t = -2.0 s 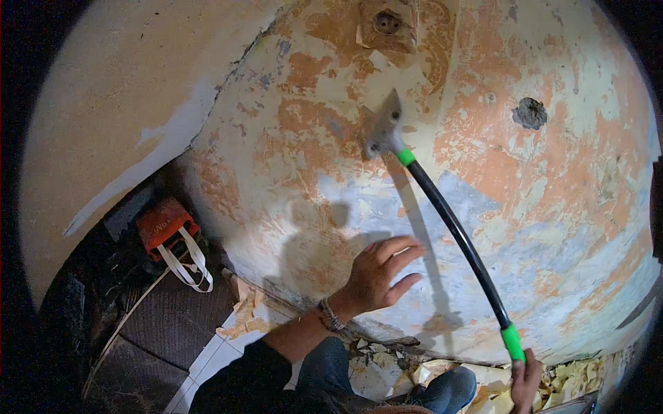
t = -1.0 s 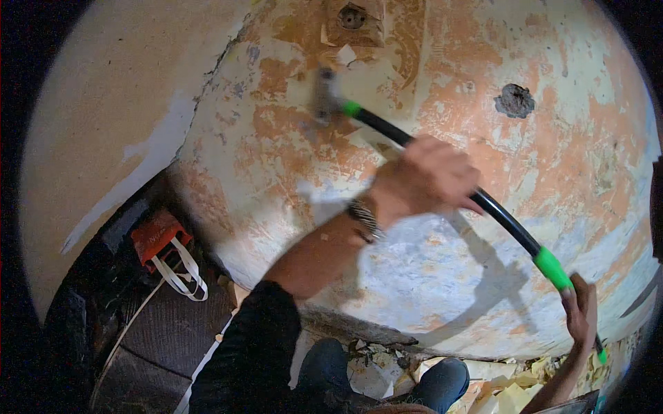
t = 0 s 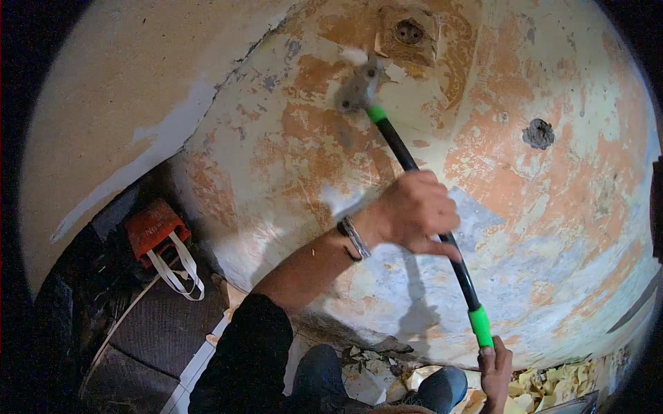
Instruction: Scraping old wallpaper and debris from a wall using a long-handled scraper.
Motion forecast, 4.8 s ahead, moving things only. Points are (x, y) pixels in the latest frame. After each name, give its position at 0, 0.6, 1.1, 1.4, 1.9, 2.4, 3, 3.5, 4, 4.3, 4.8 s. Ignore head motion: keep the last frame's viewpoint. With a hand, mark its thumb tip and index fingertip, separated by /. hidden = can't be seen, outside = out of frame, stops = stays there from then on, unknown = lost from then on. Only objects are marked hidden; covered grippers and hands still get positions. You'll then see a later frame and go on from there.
long-handled scraper with black shaft and green grip: (443, 234) (407, 249) (411, 238) (408, 216) (390, 221) (360, 214) (410, 268) (396, 296) (378, 309) (364, 334) (374, 357)
torn brown and white wallpaper piece: hidden hidden hidden hidden (339, 48) (339, 48) (339, 48) (339, 48) (333, 46) (334, 32) hidden
left hand: (457, 256)/(433, 225) (415, 228)/(400, 225) (411, 201)/(400, 198) (400, 169)/(387, 166) (375, 152)/(362, 150) (350, 140)/(340, 138) (332, 48)/(304, 12) (298, 41)/(305, 7) (303, 27)/outside (296, 33)/(304, 10) (280, 373)/(275, 368)
right hand: (485, 345)/(485, 349) (434, 366)/(435, 349) (438, 361)/(439, 350) (438, 340)/(437, 339) (415, 333)/(422, 336) (389, 323)/(395, 323) (463, 377)/(464, 379) (458, 384)/(454, 379) (447, 380)/(444, 379) (434, 383)/(434, 382) (428, 389)/(434, 385)

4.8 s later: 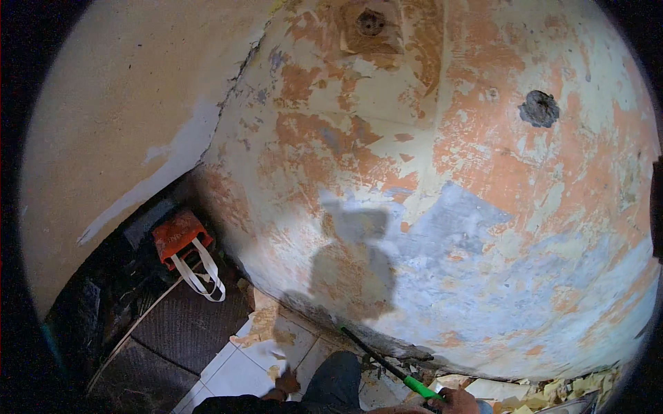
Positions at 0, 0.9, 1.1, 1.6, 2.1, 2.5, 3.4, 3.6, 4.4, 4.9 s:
long-handled scraper with black shaft and green grip: (385, 364) (397, 337) (396, 334) (397, 327) (397, 329) (397, 326) (395, 324) (394, 324) (393, 323) (387, 322)
left hand: (298, 376)/(294, 370) (317, 71)/(293, 33) (283, 75)/(258, 49) (247, 49)/(245, 53) (253, 56)/(244, 60) (259, 65)/(243, 45) (211, 130)/(220, 102) (212, 147)/(219, 117) (230, 102)/(249, 68) (231, 55)/(256, 21)
right hand: (437, 402)/(445, 397) (463, 402)/(462, 396) (459, 403)/(458, 400) (459, 403)/(456, 399) (459, 405)/(455, 402) (460, 402)/(456, 400) (456, 402)/(456, 398) (455, 402)/(454, 398) (456, 401)/(455, 397) (453, 395)/(452, 389)

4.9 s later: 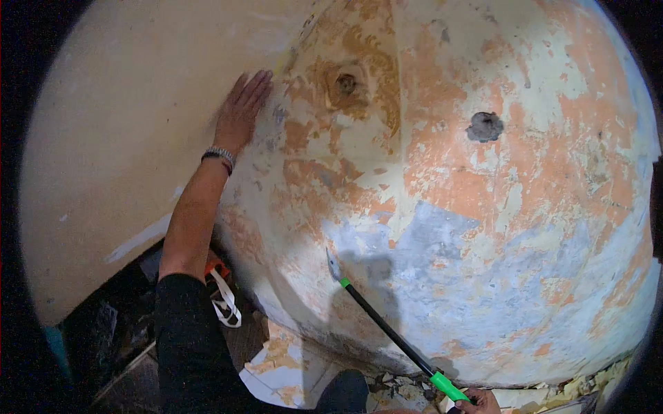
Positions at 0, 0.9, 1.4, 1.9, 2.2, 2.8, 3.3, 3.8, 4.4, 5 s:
long-handled scraper with black shaft and green grip: (394, 335) (406, 339) (424, 328) (428, 339) (427, 343) (479, 289) (485, 275) (479, 282) (479, 254) (511, 217)
left hand: (251, 111)/(268, 83) (217, 231)/(220, 211) (231, 210)/(221, 195) (232, 202)/(229, 191) (242, 188)/(237, 184) (354, 135)/(336, 121) (332, 122)/(329, 120) (337, 101)/(330, 102) (356, 160)/(337, 135) (311, 387)/(291, 374)
right hand: (462, 400)/(461, 395) (467, 409)/(467, 406) (478, 412)/(477, 408) outside/(482, 412) outside (489, 407)/(494, 395) (495, 392)/(497, 390) (495, 391)/(496, 392) (527, 363)/(528, 372) (596, 300)/(596, 300)

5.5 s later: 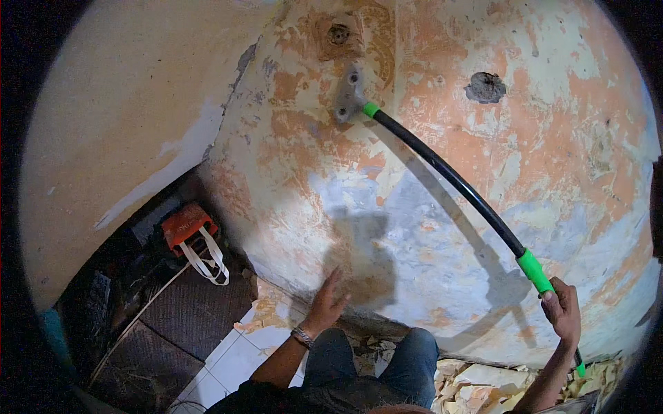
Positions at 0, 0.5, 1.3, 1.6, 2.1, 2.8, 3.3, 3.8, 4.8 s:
long-handled scraper with black shaft and green grip: (468, 191) (495, 196) (535, 142) (490, 179) (347, 194) (604, 226) (381, 246) (262, 203) (248, 178)
left hand: (348, 298)/(337, 270) (347, 302)/(340, 278) (376, 264)/(372, 247) (376, 300)/(376, 286) (391, 273)/(381, 233) (595, 269)/(585, 214) (339, 328)/(341, 314) (237, 284)/(241, 274) (207, 261)/(209, 263)
right hand: (549, 291)/(549, 304) (571, 303)/(568, 306) (610, 266)/(609, 264) (537, 311)/(544, 292) (382, 301)/(391, 277) (461, 342)/(463, 300) (431, 189)/(395, 169) (305, 103)/(291, 114) (308, 87)/(294, 99)

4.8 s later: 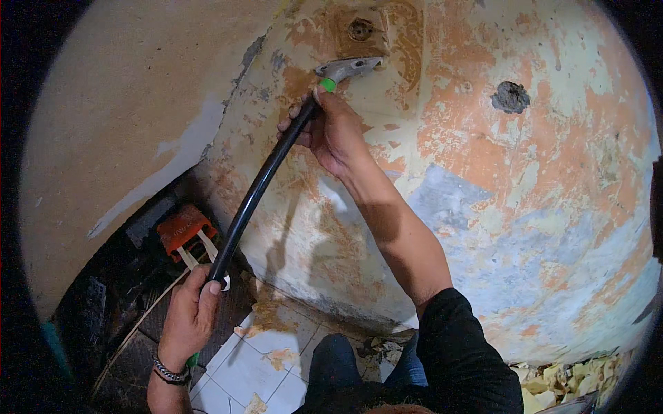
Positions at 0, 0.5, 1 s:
long-handled scraper with black shaft and green grip: (259, 186) (271, 188) (305, 229)
left hand: (217, 280)/(218, 279) (223, 298)/(222, 289) (279, 314)/(274, 298)
right hand: (322, 86)/(306, 99) (337, 83)/(320, 95) (360, 129)/(339, 139)

